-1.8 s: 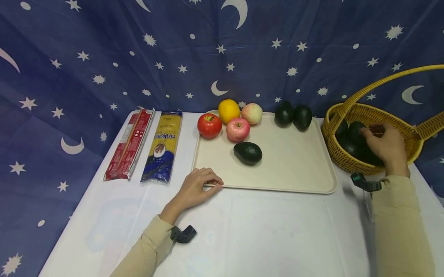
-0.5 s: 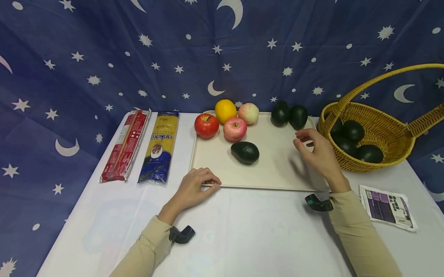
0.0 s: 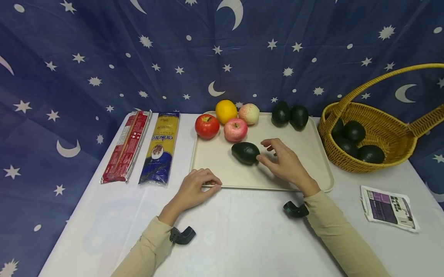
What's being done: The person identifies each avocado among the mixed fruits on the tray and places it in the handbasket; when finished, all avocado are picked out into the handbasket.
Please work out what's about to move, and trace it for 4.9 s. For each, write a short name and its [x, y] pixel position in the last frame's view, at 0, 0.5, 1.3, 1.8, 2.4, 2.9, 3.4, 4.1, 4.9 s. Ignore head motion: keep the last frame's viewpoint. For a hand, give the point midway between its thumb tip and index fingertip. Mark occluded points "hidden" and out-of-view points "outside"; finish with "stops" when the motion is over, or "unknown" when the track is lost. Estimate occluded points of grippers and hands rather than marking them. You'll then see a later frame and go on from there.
dark green avocado: [246, 153] [245, 153] [254, 147] [267, 144] [286, 137] [303, 133] [323, 128] [344, 127] [367, 127]
right hand: [260, 150] [243, 152] [251, 146] [263, 144] [284, 136] [300, 131] [319, 126] [342, 123] [366, 124]

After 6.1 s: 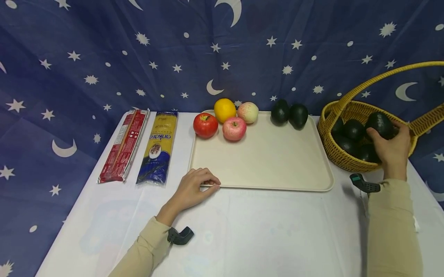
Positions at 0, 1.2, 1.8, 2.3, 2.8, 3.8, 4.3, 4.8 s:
dark green avocado: [380, 125] hidden hidden [376, 134] stops

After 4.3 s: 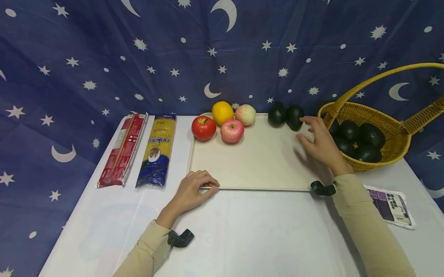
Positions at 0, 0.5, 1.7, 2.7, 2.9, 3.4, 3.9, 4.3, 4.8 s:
dark green avocado: [295, 117] [294, 118] [291, 119] [296, 124] [297, 130] [309, 141] [347, 151] [367, 145] [364, 135]
right hand: [298, 128] [291, 122] [288, 118] [291, 123] [295, 123] [309, 133] [343, 146] [365, 137] [358, 130]

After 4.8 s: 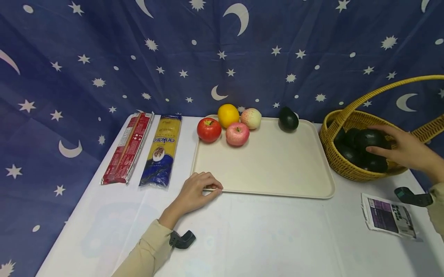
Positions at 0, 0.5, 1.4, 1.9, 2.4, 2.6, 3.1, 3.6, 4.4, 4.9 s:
dark green avocado: [370, 143] [370, 138] [361, 126] [356, 120] [352, 123] [352, 124] [351, 126] [354, 129] stops
right hand: [365, 138] [364, 132] [356, 121] [349, 117] [348, 122] [348, 121] [348, 118] [349, 121] [333, 131] [308, 128]

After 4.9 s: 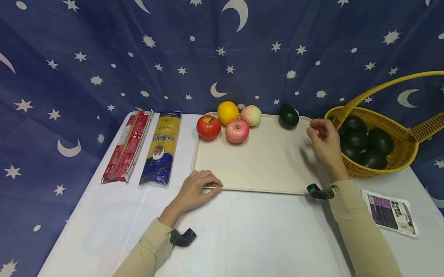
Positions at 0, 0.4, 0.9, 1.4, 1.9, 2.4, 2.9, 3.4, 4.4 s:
dark green avocado: [289, 117] [289, 117] [289, 117] [289, 118] [291, 121] [292, 126] [295, 131] [298, 131] [349, 125]
right hand: [309, 125] [299, 118] [292, 113] [289, 115] [291, 119] [292, 126] [294, 133] [297, 134] [348, 127]

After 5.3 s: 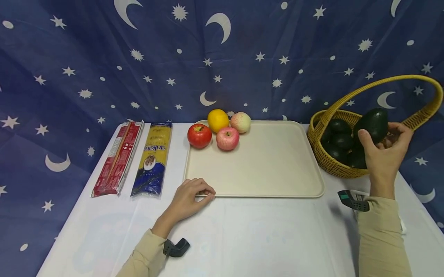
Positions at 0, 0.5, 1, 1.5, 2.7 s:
dark green avocado: [371, 127] [383, 134] [381, 142] [379, 143] [367, 150]
right hand: [375, 128] [387, 133] [384, 139] [381, 141] [367, 147]

